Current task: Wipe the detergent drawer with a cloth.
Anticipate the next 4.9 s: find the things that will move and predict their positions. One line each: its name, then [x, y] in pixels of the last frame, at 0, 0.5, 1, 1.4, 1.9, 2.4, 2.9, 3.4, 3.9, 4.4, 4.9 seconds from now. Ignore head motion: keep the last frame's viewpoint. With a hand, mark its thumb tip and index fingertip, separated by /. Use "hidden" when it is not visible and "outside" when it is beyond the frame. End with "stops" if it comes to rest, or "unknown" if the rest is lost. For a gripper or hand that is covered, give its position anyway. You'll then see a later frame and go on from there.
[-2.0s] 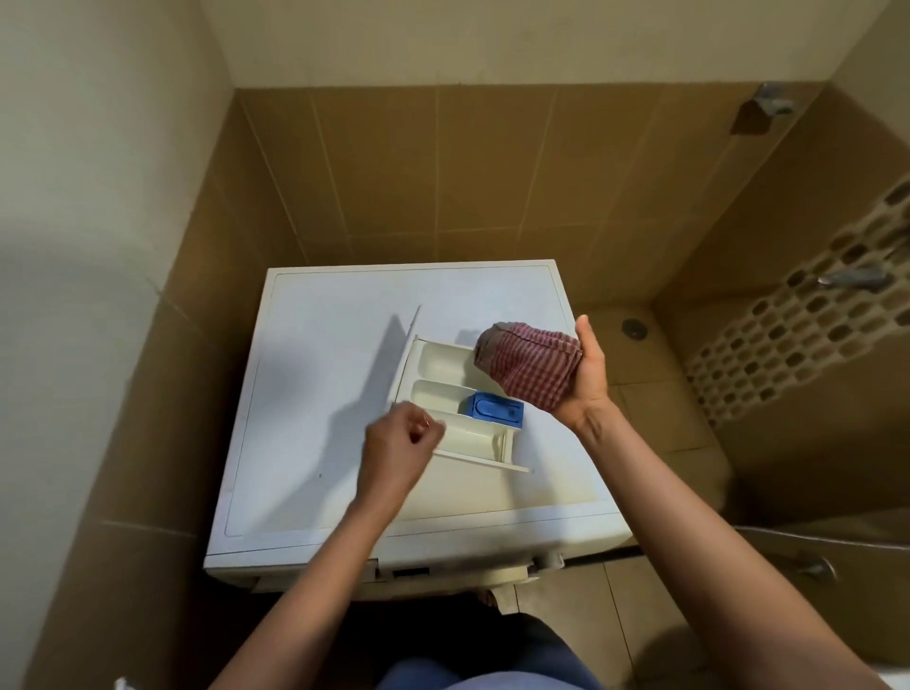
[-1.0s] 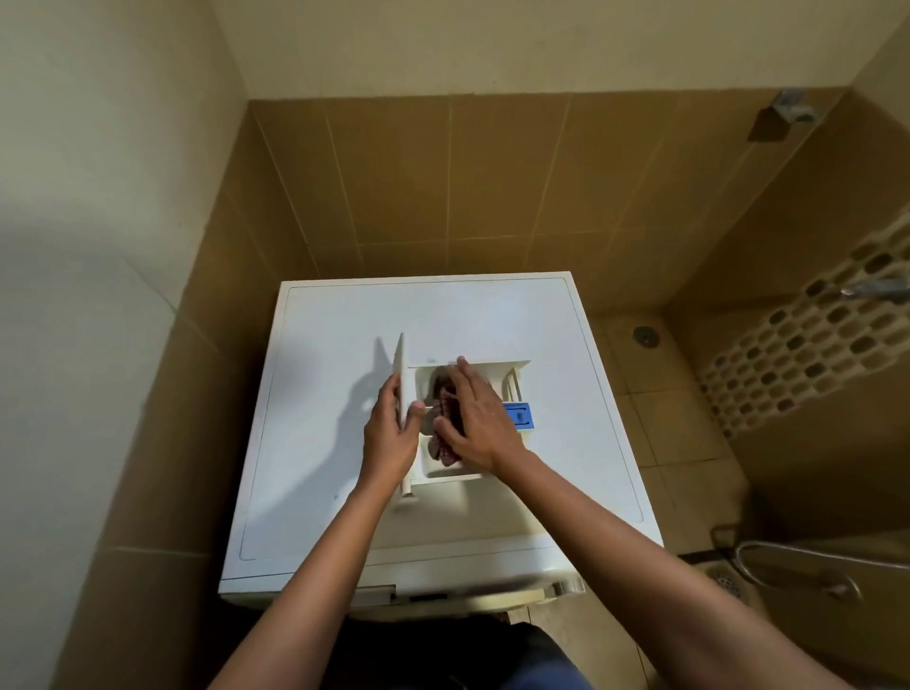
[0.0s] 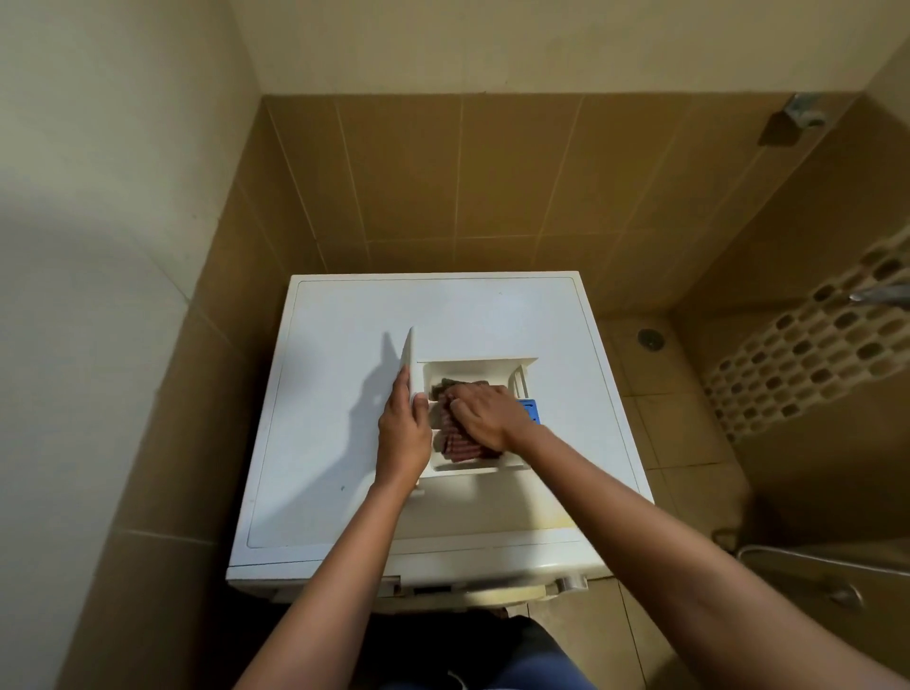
red checkered cloth: [464, 431] [452, 430] [455, 402] [453, 416] [458, 428] [509, 381] [488, 411] [501, 413] [459, 419] [452, 434] [451, 463]
right hand: [456, 400]/[454, 398] [442, 412]/[441, 401] [454, 436]/[443, 424] [456, 437]/[452, 430] [461, 443]/[444, 425] [509, 401]/[505, 397] [484, 429]/[500, 392] [523, 442]/[517, 431] [471, 444]/[478, 442] [451, 440]/[442, 420] [459, 495]/[457, 464]

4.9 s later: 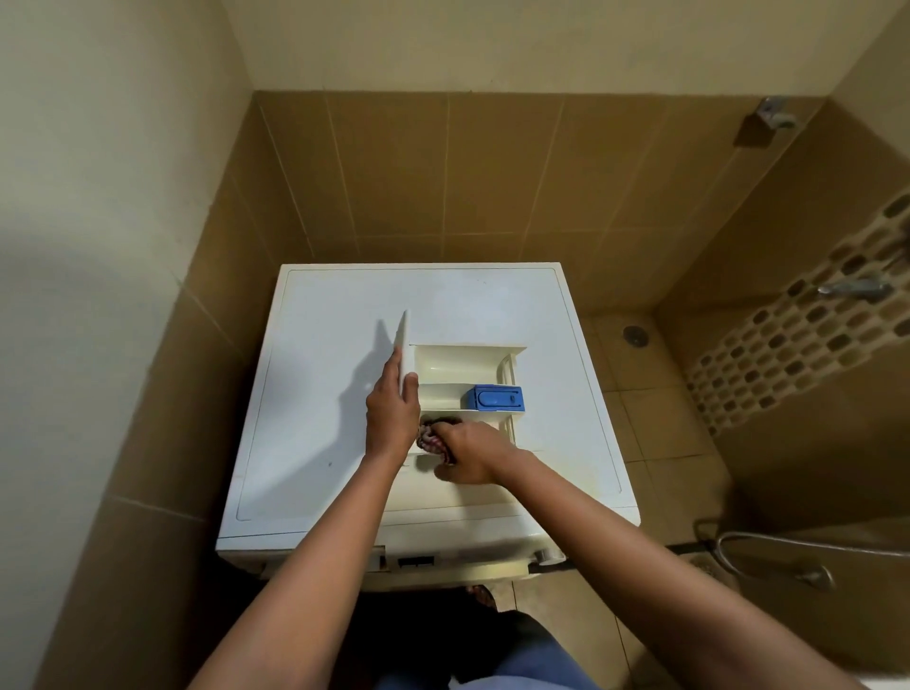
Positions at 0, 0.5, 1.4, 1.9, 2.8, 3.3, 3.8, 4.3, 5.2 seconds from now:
white detergent drawer with blue insert: [452, 397] [451, 396] [454, 394] [454, 399] [453, 399] [453, 398] [459, 405] [459, 403] [436, 406]
red checkered cloth: [434, 438] [474, 433] [470, 409] [445, 440] [480, 442] [435, 447] [499, 454] [465, 429] [491, 404]
left hand: [408, 373]/[396, 348] [408, 370]/[397, 347] [410, 371]/[401, 349] [410, 371]/[401, 348] [411, 372]/[400, 348] [408, 372]/[400, 350] [414, 374]/[406, 350] [414, 373]/[405, 350] [435, 364]/[422, 378]
right hand: [441, 467]/[440, 440] [489, 449]/[488, 442] [491, 423]/[467, 395] [457, 466]/[454, 445] [488, 461]/[495, 458] [427, 438]/[432, 447] [499, 465]/[498, 462] [468, 436]/[465, 443] [499, 407]/[481, 407]

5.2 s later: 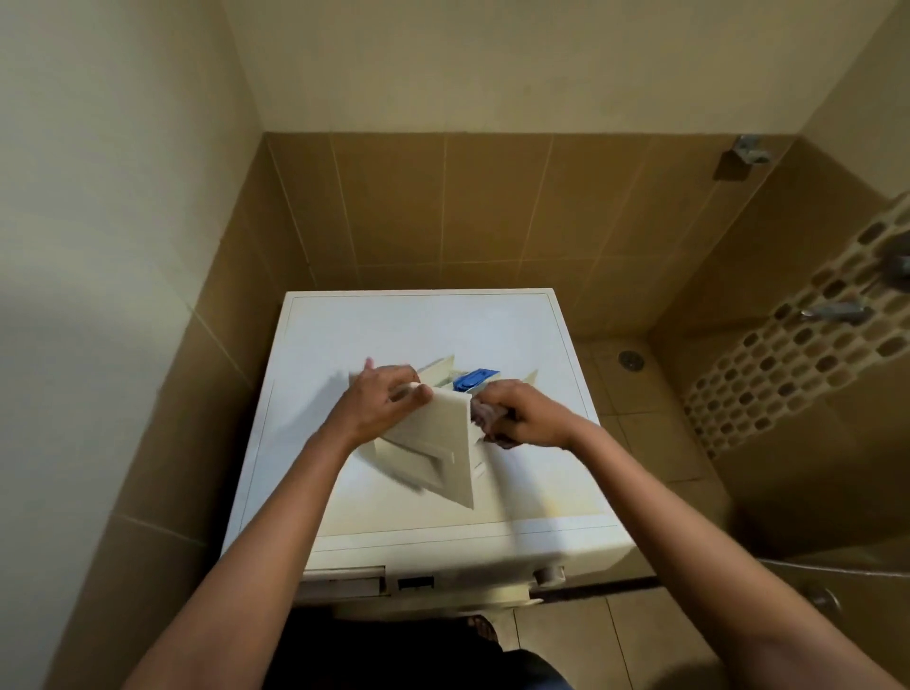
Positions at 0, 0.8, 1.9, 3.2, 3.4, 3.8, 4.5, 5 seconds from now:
white detergent drawer with blue insert: [435, 423] [444, 387] [400, 394] [399, 417] [398, 416] [401, 415] [420, 393] [433, 358]
red checkered cloth: [488, 421] [509, 351] [432, 411] [464, 410] [468, 426] [452, 491] [463, 441] [467, 366]
left hand: [434, 382]/[422, 397] [418, 335]/[422, 354] [412, 324]/[439, 358] [447, 419]/[450, 423] [445, 415]/[450, 423] [442, 409]/[447, 410] [450, 393]/[457, 385] [418, 355]/[421, 343]
right hand: [495, 424]/[479, 424] [516, 309]/[523, 283] [435, 420]/[446, 377] [464, 373]/[474, 352] [467, 370]/[467, 350] [434, 472]/[462, 440] [442, 444]/[465, 404] [454, 392]/[475, 351]

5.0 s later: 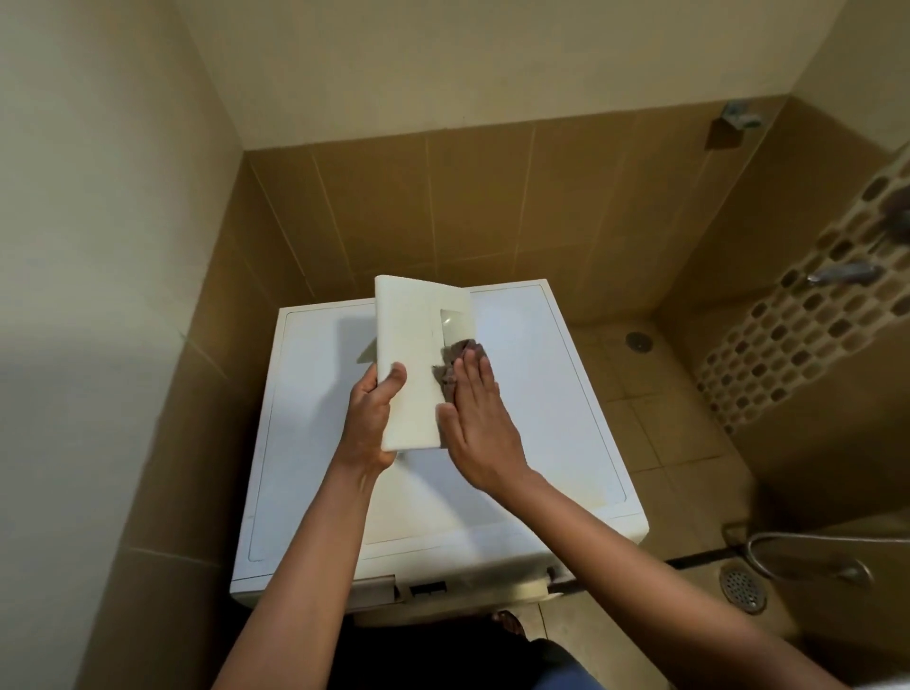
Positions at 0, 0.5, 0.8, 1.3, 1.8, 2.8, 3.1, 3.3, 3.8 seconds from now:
white detergent drawer with blue insert: [419, 366] [424, 385] [414, 382] [417, 378] stops
red checkered cloth: [455, 370] [440, 337] [453, 395] [463, 371] [417, 303] [457, 381] [424, 401] [429, 416] [469, 381]
left hand: [403, 364]/[407, 351] [396, 384]/[408, 376] [391, 377]/[400, 373] [382, 357]/[407, 365] [366, 365]/[384, 381] [363, 363]/[388, 357] [372, 368]/[382, 367] stops
right hand: [444, 398]/[463, 354] [441, 348]/[441, 314] [453, 407]/[452, 369] [393, 390]/[374, 341] [422, 305]/[429, 271] [365, 380]/[362, 344] [422, 421]/[407, 380] [422, 441]/[408, 399] [452, 344]/[458, 332]

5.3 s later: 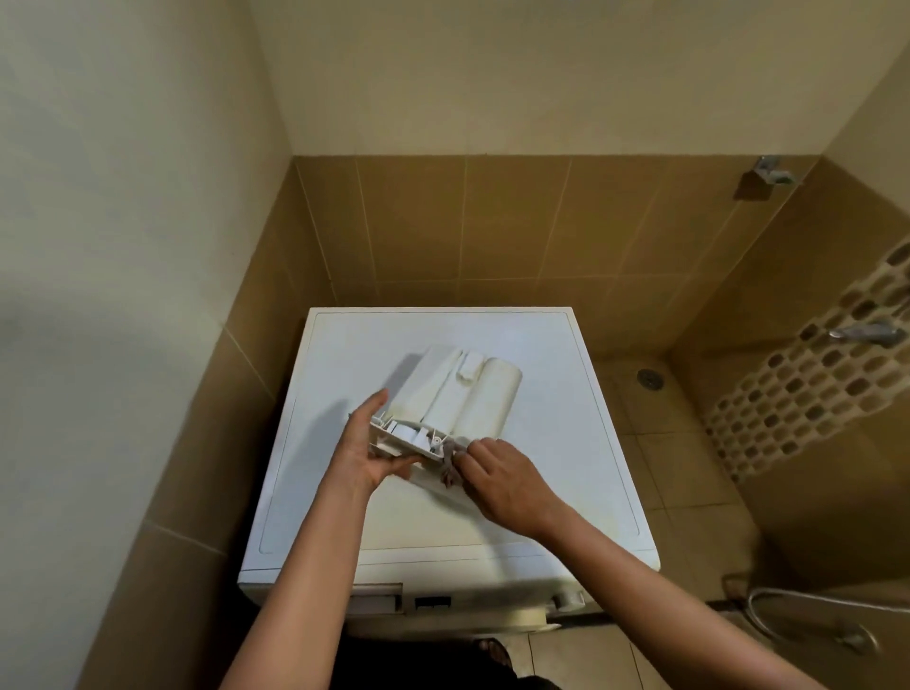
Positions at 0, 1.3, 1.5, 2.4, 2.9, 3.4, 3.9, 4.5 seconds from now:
white detergent drawer with blue insert: [446, 408] [457, 444] [448, 441] [443, 442] [443, 442] [452, 445] stops
red checkered cloth: [455, 462] [430, 423] [428, 422] [439, 427] [427, 400] [440, 416] [443, 424] [454, 454]
left hand: [397, 390]/[405, 413] [394, 429]/[389, 437] [388, 423]/[381, 426] [390, 424]/[382, 426] [391, 423]/[381, 426] [391, 422]/[373, 402] stops
right hand: [460, 467]/[458, 461] [428, 442]/[426, 400] [439, 439]/[437, 402] [413, 413]/[404, 396] [417, 423]/[409, 405] [443, 453]/[431, 422] [435, 466]/[426, 426] [477, 504]/[448, 464]

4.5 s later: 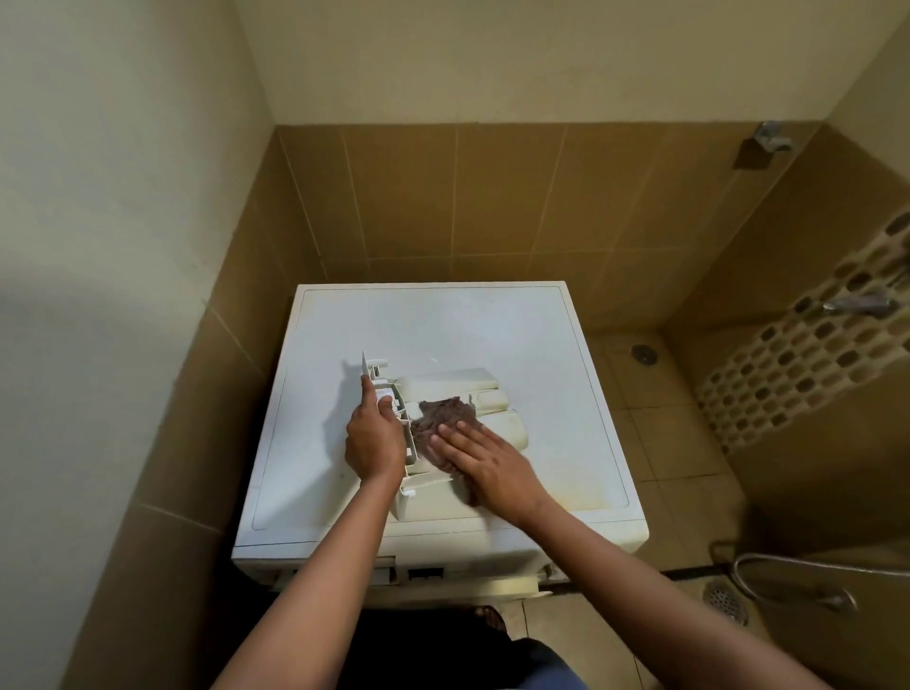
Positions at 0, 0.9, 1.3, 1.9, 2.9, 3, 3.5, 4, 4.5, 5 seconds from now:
red checkered cloth: [445, 430] [456, 435] [502, 446] [460, 428] [437, 425] [434, 427] [439, 401] [444, 441] [428, 430] [402, 411]
left hand: [381, 398]/[361, 377] [383, 398]/[362, 378] [382, 399]/[361, 379] [381, 399]/[362, 379] [386, 394]/[366, 374] [385, 392]/[367, 374] [384, 393]/[367, 374] [383, 393]/[369, 376] [366, 401]/[380, 407] [374, 402]/[389, 402]
right hand: [468, 479]/[439, 440] [455, 472]/[439, 440] [513, 460]/[493, 421] [445, 412]/[444, 382] [404, 378]/[394, 373] [402, 381]/[391, 369] [423, 444]/[420, 412] [462, 475]/[435, 441] [430, 404]/[418, 379] [394, 417]/[383, 385]

